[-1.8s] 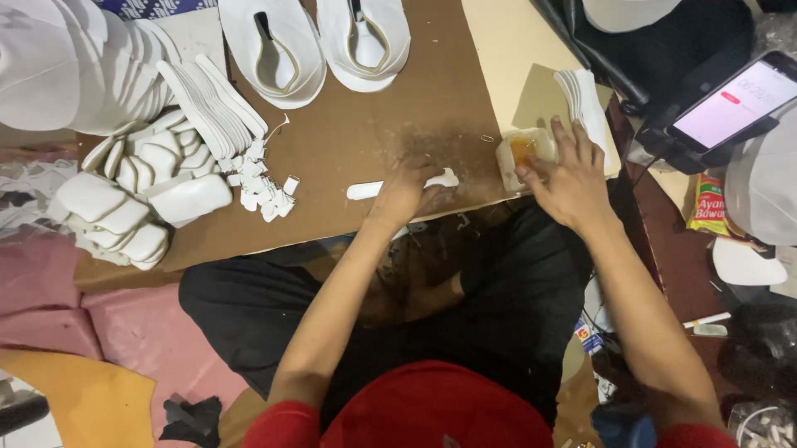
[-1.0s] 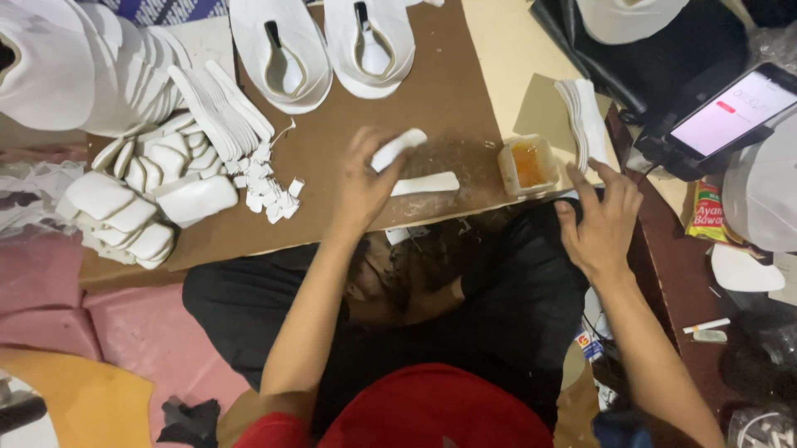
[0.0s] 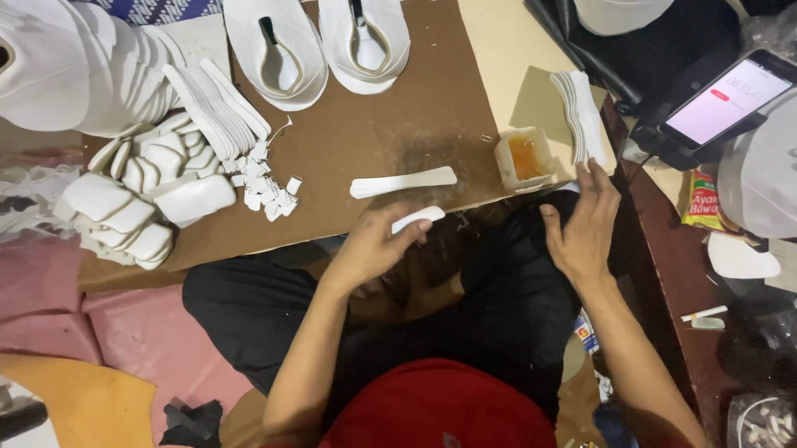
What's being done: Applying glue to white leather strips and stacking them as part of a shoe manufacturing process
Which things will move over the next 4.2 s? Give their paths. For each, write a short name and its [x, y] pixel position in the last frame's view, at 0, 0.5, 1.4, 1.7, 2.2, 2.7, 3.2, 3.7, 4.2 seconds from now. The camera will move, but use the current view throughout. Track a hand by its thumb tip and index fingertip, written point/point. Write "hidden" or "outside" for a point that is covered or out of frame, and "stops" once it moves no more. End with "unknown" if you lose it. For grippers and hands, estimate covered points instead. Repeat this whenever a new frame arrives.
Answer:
white leather strip: [412, 220] [399, 229] [396, 320] [402, 313] [399, 318] [396, 317] [399, 304] [385, 235] [322, 186]
left hand: [428, 223]/[430, 213] [421, 221]/[430, 218] [444, 275]/[455, 261] [443, 271]/[449, 261] [448, 276]/[455, 264] [448, 281]/[453, 267] [444, 274]/[449, 262] [382, 189]/[385, 191] [318, 169]/[315, 173]
right hand: [544, 207]/[577, 165] [540, 201]/[565, 177] [479, 271]/[451, 253] [500, 267]/[474, 257] [476, 270]/[443, 254] [481, 261]/[459, 254] [493, 247]/[461, 253] [395, 252]/[435, 190] [399, 229]/[426, 176]

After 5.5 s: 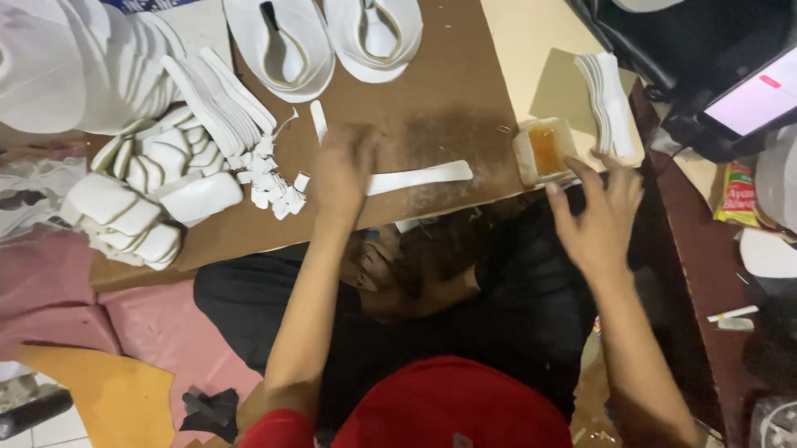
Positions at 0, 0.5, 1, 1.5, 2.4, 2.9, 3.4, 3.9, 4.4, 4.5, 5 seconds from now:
white leather strip: [417, 177] [417, 178] [412, 203] [434, 298] [427, 302] [427, 297] [384, 237] [311, 191] [329, 151] stops
white leather strip: hidden hidden hidden hidden hidden hidden [410, 182] [408, 179] [421, 178] [426, 178] [434, 178]
left hand: [380, 131]/[372, 127] [456, 184]/[457, 169] [432, 180]/[432, 193] [460, 269]/[471, 256] [457, 269]/[464, 256] [450, 267]/[458, 251] [376, 190]/[384, 195] [303, 174]/[297, 171] [335, 129]/[329, 132] [339, 131]/[334, 134] [344, 131]/[331, 134]
right hand: [548, 187]/[568, 163] [539, 164]/[552, 168] [573, 178]/[573, 161] [490, 267]/[471, 248] [503, 273]/[459, 256] [509, 259]/[474, 264] [383, 227]/[411, 175] [420, 190]/[408, 153] [430, 183]/[418, 161] [434, 182]/[425, 163] [442, 187]/[433, 166]

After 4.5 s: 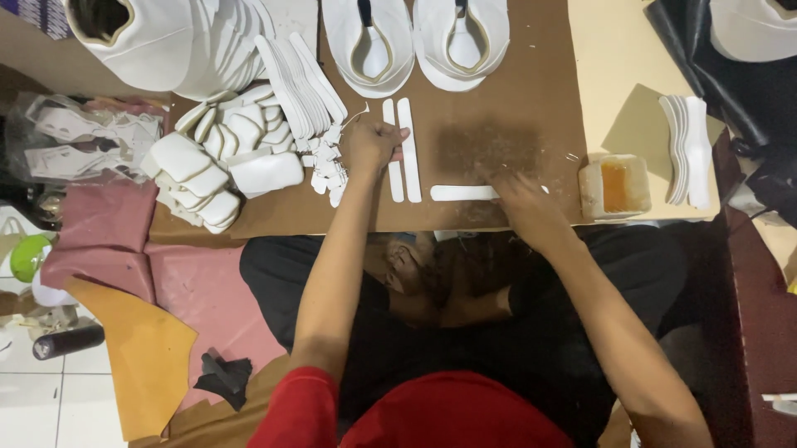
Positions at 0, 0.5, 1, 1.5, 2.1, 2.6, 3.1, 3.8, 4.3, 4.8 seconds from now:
white leather strip: hidden hidden hidden hidden hidden hidden hidden hidden [533, 179] [523, 288]
white leather strip: [486, 193] [494, 194] [496, 194] [496, 192] [499, 194] [526, 192] [528, 168] [545, 151] [543, 164] [541, 186]
left hand: [407, 133]/[401, 135] [410, 133]/[397, 134] [403, 124]/[394, 129] [394, 128]/[378, 131] [414, 130]/[399, 120] [543, 202]/[530, 176] [526, 186]/[510, 176] [562, 160]/[534, 136] [557, 136]/[545, 142] [575, 243]/[570, 235]
right hand: [494, 198]/[489, 177] [500, 204]/[494, 182] [502, 203]/[499, 184] [503, 202]/[500, 182] [510, 196]/[501, 181] [537, 196]/[521, 172] [571, 190]/[600, 146] [618, 216]/[635, 193] [624, 225]/[638, 199] [592, 254]/[577, 226]

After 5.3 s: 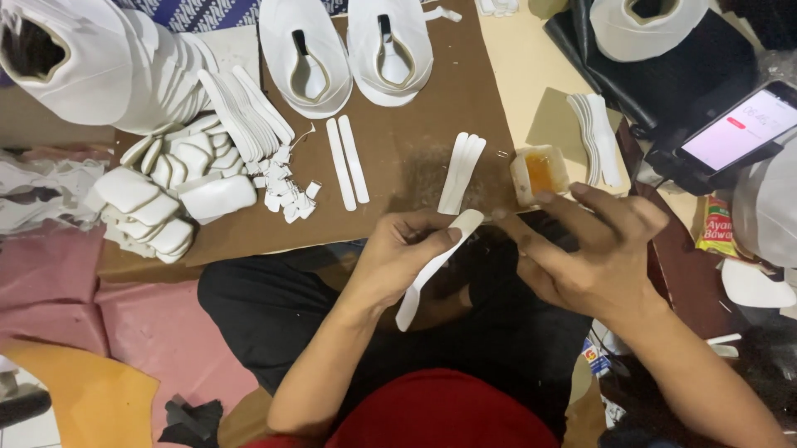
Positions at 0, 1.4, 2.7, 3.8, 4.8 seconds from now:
white leather strip: [431, 266] [395, 190] [368, 154] stops
white leather strip: hidden hidden hidden [459, 172] [424, 290]
left hand: [459, 233]/[468, 229] [352, 170]/[357, 169] [369, 196]/[370, 180] [468, 178]/[469, 167] [444, 267]/[451, 251]
right hand: [531, 234]/[499, 220] [395, 174]/[425, 140] [423, 147]/[443, 135] [559, 195]/[564, 199] [484, 259]/[453, 242]

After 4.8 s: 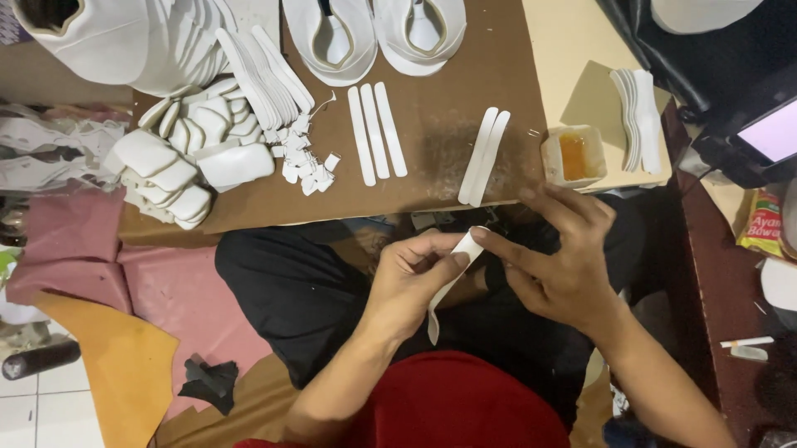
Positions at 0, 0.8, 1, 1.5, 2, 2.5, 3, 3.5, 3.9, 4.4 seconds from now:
white leather strip: [446, 280] [449, 279] [436, 271] [417, 186] [404, 123] stops
white leather strip: [491, 158] [491, 158] [491, 158] [491, 158] [491, 158] [487, 144] [500, 163] [462, 264] [433, 295] [431, 306]
left hand: [467, 256]/[476, 239] [471, 257]/[477, 246] [452, 251]/[457, 234] [402, 148]/[388, 146] [346, 195]/[345, 183] [359, 202]/[357, 187] [407, 199]/[409, 182] [482, 235]/[483, 216] [464, 255]/[464, 238] [460, 261]/[467, 247]
right hand: [511, 250]/[480, 231] [510, 250]/[477, 226] [532, 230]/[501, 216] [412, 170]/[454, 137] [407, 114]/[433, 98] [480, 121]/[516, 99] [527, 130]/[548, 90] [484, 223]/[530, 164] [498, 237]/[457, 222] [512, 236]/[467, 235]

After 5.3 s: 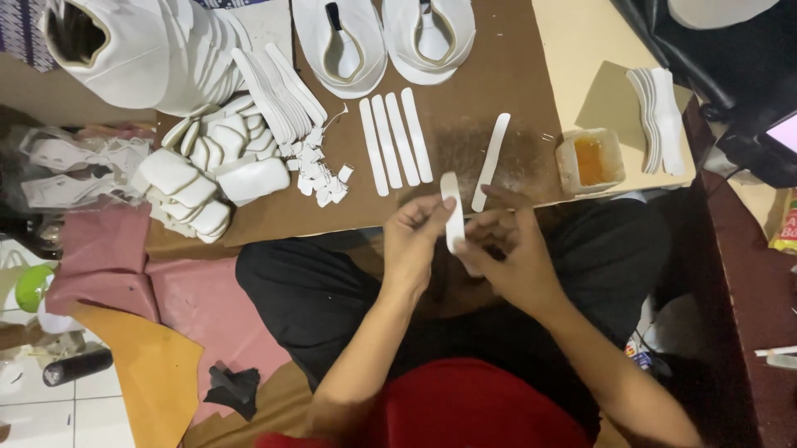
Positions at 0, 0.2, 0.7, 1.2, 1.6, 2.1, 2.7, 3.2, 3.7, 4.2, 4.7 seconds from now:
white leather strip: [455, 224] [451, 195] [434, 131] stops
white leather strip: [491, 162] [491, 162] [491, 162] [491, 162] [491, 160] [463, 231] [437, 278] [455, 295] [455, 294] [451, 293] [459, 256]
left hand: [459, 200]/[453, 197] [415, 166]/[416, 164] [363, 208]/[366, 197] [378, 218]/[384, 206] [433, 205]/[434, 189] [464, 207]/[475, 209] [452, 240]/[460, 231] [475, 259]/[481, 240] [474, 263]/[483, 247] [470, 261]/[476, 247] [459, 225]/[462, 219]
right hand: [458, 248]/[490, 186] [453, 185]/[486, 150] [437, 122]/[462, 109] [488, 124]/[526, 97] [501, 128]/[534, 100] [576, 176]/[599, 159] [587, 185]/[599, 187] [507, 258]/[486, 238] [516, 256]/[483, 232] [519, 256]/[480, 241] [502, 242]/[535, 204]

